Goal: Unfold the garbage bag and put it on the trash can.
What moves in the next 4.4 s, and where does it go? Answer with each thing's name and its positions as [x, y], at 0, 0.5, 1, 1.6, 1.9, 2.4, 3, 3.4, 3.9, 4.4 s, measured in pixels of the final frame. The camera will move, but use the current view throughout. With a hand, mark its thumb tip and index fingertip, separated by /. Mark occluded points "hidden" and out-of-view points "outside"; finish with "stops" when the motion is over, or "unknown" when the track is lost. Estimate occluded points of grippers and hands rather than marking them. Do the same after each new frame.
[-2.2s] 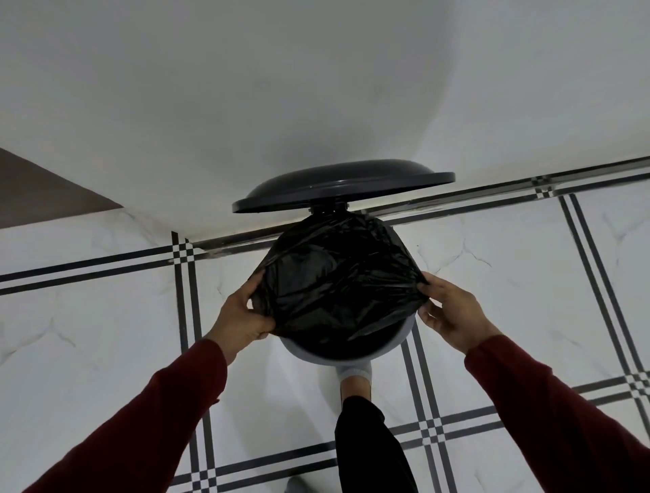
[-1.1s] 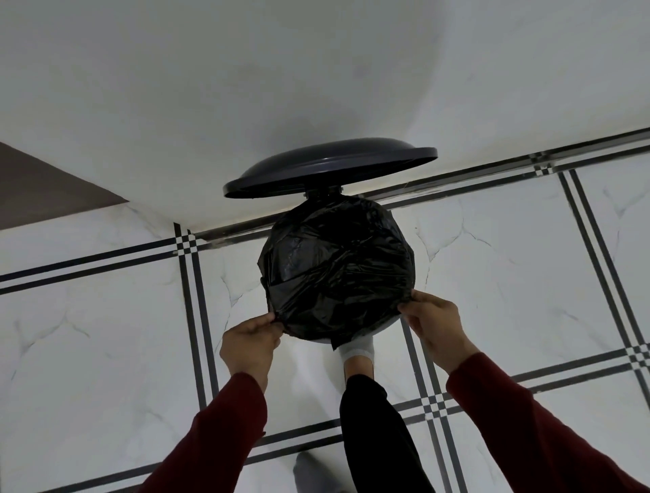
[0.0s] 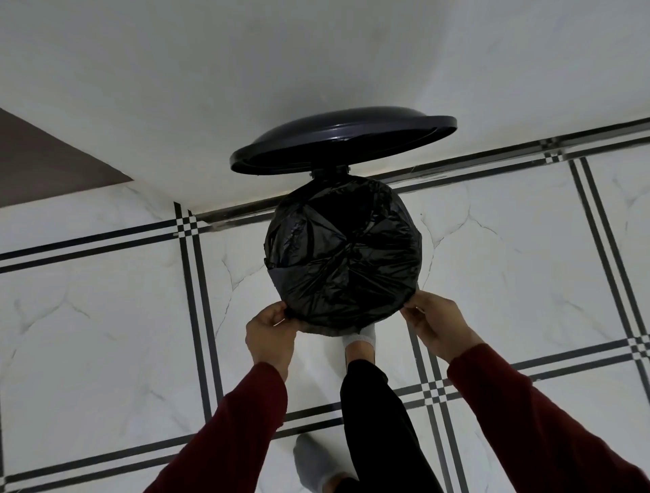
black garbage bag: [343, 254] [343, 251] [341, 251] [350, 245] [347, 245] [341, 237] [341, 251] stops
left hand: [303, 325]/[294, 303] [285, 302]/[288, 290] [279, 289]/[284, 285] [275, 277]/[285, 284] [273, 274]/[283, 282] [278, 252]/[261, 240] [278, 197]/[286, 194] [277, 191]/[278, 200] [275, 210]/[281, 212] [266, 232]/[270, 229]
right hand: [403, 303]/[402, 291] [413, 278]/[403, 278] [422, 279]/[415, 273] [336, 259]/[326, 257] [338, 259]/[340, 260] [342, 249]/[326, 238] [407, 208]/[391, 194] [400, 201]/[389, 193] [411, 214]/[408, 226] [419, 228]/[411, 230]

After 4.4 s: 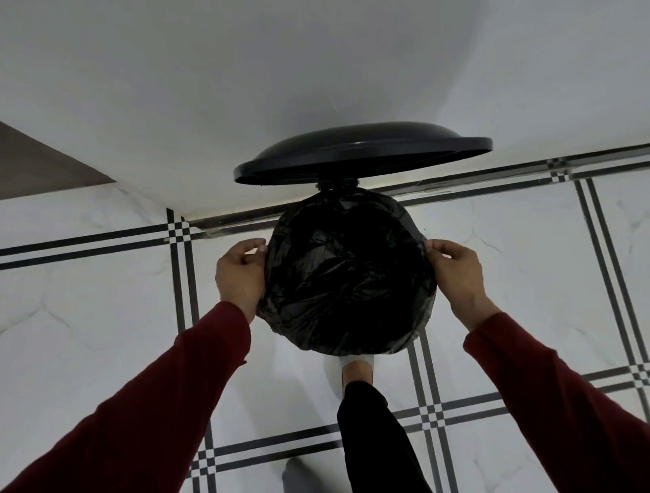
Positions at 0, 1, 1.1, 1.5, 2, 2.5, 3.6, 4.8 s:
left hand: [264, 247]/[269, 244] [278, 314]/[281, 309] [280, 320]/[274, 311] [299, 339]/[290, 311] [289, 335]/[287, 321] [277, 303]/[283, 298] [274, 293]/[284, 289] [273, 288]/[281, 288]
right hand: [428, 249]/[419, 250] [421, 305]/[413, 294] [422, 305]/[412, 288] [420, 327]/[406, 298] [417, 313]/[407, 306] [429, 291]/[420, 283] [328, 278]/[336, 266] [326, 261]/[336, 266]

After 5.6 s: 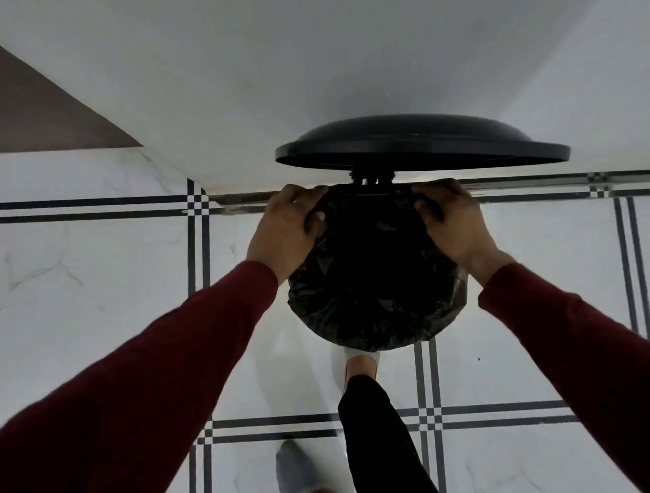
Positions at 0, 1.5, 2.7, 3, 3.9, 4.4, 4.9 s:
left hand: [318, 212]/[322, 184] [307, 192]/[309, 203] [347, 179]/[342, 185] [345, 178]/[336, 187] [313, 195]/[314, 216] [297, 213]/[298, 224] [296, 242]/[302, 238]
right hand: [420, 204]/[414, 187] [419, 179]/[424, 197] [416, 188]/[410, 191] [408, 183]/[406, 190] [437, 179]/[425, 208] [445, 214]/[436, 211] [455, 238]/[446, 230]

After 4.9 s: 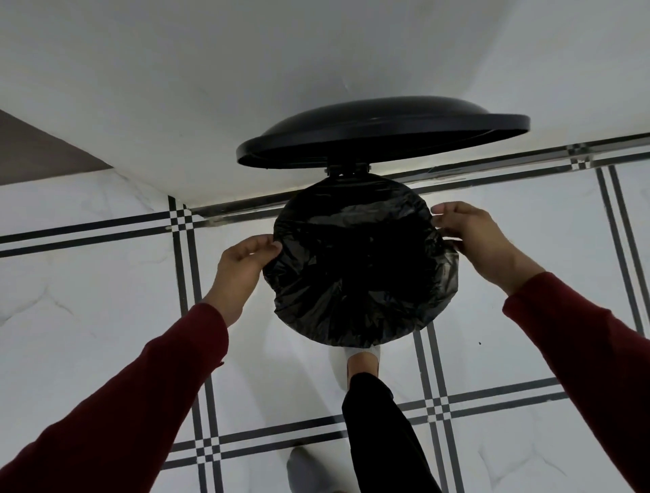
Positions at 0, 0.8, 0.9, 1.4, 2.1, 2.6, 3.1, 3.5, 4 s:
left hand: [277, 245]/[283, 241] [274, 278]/[282, 275] [280, 283]/[289, 281] [301, 332]/[297, 290] [308, 332]/[309, 338] [285, 305]/[305, 310] [289, 307]/[291, 302] [278, 277]/[284, 283] [275, 290]/[277, 284]
right hand: [436, 224]/[427, 217] [440, 254]/[425, 245] [443, 256]/[425, 243] [446, 270]/[442, 265] [435, 297]/[426, 281] [447, 301]/[434, 287] [438, 292]/[433, 281] [437, 269]/[431, 269] [447, 272]/[452, 266]

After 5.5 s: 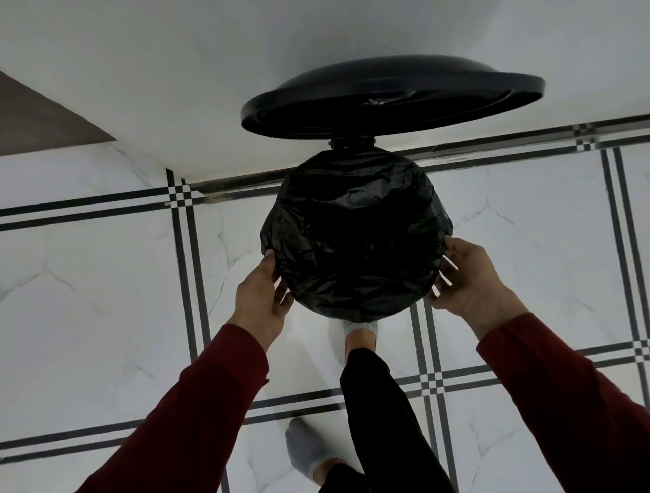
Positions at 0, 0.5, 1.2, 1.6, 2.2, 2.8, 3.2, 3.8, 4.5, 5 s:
left hand: [278, 252]/[284, 255] [278, 244]/[289, 249] [309, 321]/[297, 267] [313, 318]/[300, 285] [290, 288]/[311, 292] [282, 279]/[309, 279] [295, 269]/[307, 271] [287, 266]/[289, 258] [282, 251]/[287, 250] [279, 253]/[283, 254]
right hand: [438, 243]/[441, 246] [439, 245]/[434, 252] [433, 304]/[422, 259] [425, 298]/[424, 278] [429, 287]/[418, 282] [423, 279]/[410, 277] [424, 282]/[422, 280] [432, 263]/[425, 255] [437, 239]/[433, 241] [440, 243]/[452, 249]

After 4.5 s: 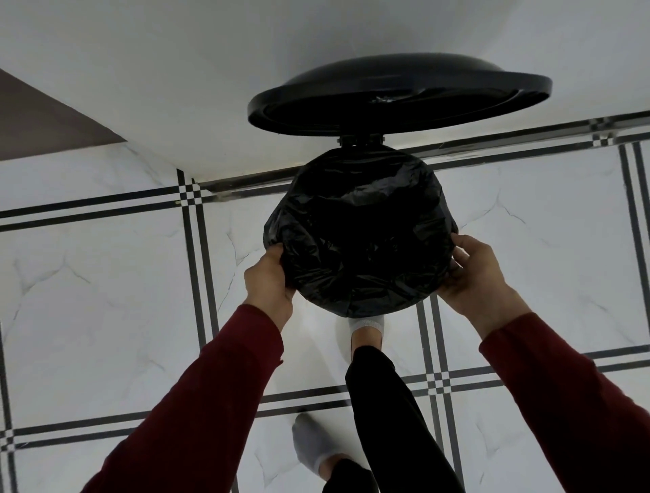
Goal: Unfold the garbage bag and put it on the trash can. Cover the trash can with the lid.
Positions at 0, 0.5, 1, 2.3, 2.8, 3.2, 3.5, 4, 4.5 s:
black garbage bag: [362, 231] [365, 230] [364, 231] [365, 234] [367, 232] [366, 231] [369, 232] [376, 230] [374, 228]
left hand: [288, 249]/[293, 249] [286, 252]/[289, 252] [276, 248]/[286, 254] [315, 164]/[316, 155] [307, 152]/[300, 187] [292, 153]/[306, 180] [276, 177]/[285, 199] [279, 192]/[294, 205] [282, 189]/[280, 191]
right hand: [443, 238]/[439, 240] [447, 243]/[458, 248] [447, 238]/[450, 242] [411, 160]/[408, 153] [406, 144]/[410, 167] [406, 144]/[407, 167] [372, 207]/[365, 205] [349, 240]/[354, 239] [355, 232]/[353, 228]

